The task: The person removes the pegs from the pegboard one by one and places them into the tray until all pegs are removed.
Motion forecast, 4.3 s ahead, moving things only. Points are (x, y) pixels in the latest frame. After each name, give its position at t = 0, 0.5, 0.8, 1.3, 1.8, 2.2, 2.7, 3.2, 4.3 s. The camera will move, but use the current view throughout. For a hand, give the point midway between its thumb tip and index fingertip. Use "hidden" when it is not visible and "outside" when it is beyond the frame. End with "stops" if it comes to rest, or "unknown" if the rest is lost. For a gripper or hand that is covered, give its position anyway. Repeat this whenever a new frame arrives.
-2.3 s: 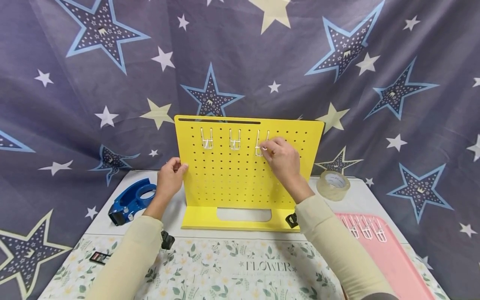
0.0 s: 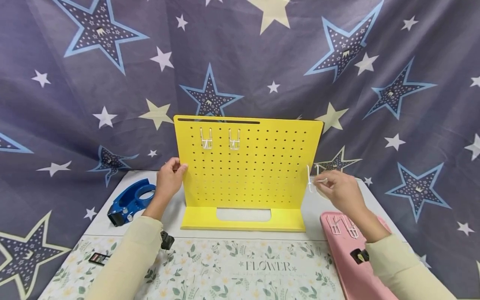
white wire peg hook: (313, 180) (332, 213) (339, 231) (344, 247) (345, 254) stops
right hand: (309, 182) (327, 213) (332, 231) (337, 246) (337, 253) (338, 255) (338, 254) (346, 244) (303, 184)

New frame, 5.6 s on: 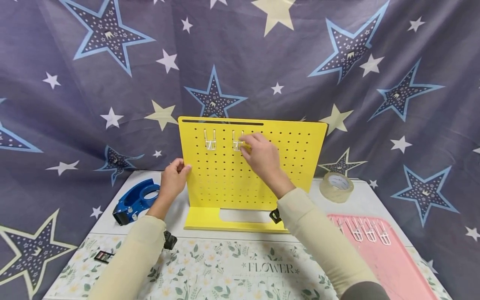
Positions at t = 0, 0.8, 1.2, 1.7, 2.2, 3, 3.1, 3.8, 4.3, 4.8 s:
white wire peg hook: (237, 142) (237, 143) (236, 143) (238, 143) (253, 152) (295, 175) (300, 179) (341, 204) (362, 226) (369, 249)
right hand: (235, 143) (233, 142) (232, 141) (233, 142) (247, 154) (290, 177) (295, 180) (335, 203) (358, 225) (361, 249)

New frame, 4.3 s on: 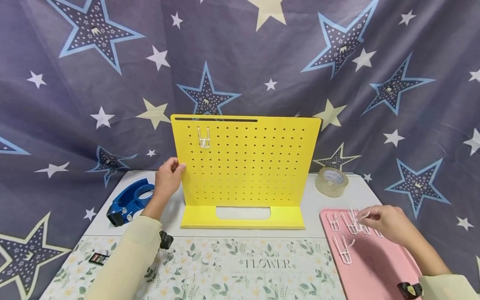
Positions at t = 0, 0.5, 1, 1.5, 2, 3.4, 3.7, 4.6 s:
white wire peg hook: (356, 221) (364, 242) (360, 247) stops
right hand: (352, 219) (356, 242) (352, 247) (354, 246) (358, 224) (262, 168) (244, 160) (201, 143)

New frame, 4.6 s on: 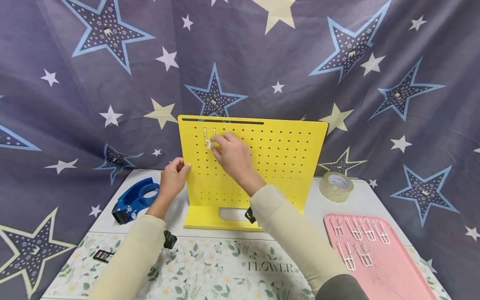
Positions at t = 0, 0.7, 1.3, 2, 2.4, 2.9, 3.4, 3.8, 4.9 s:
white wire peg hook: (210, 140) (209, 140) (208, 140) (208, 139) (207, 140) (216, 148) (238, 156) (260, 165) (310, 195)
right hand: (208, 143) (206, 140) (205, 140) (204, 139) (203, 141) (213, 148) (234, 158) (257, 167) (308, 194)

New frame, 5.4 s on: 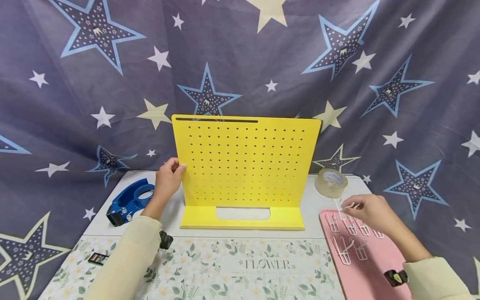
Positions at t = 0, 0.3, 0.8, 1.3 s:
white wire peg hook: (342, 209) (361, 222) (379, 238) (375, 248)
right hand: (337, 209) (356, 219) (371, 238) (369, 247)

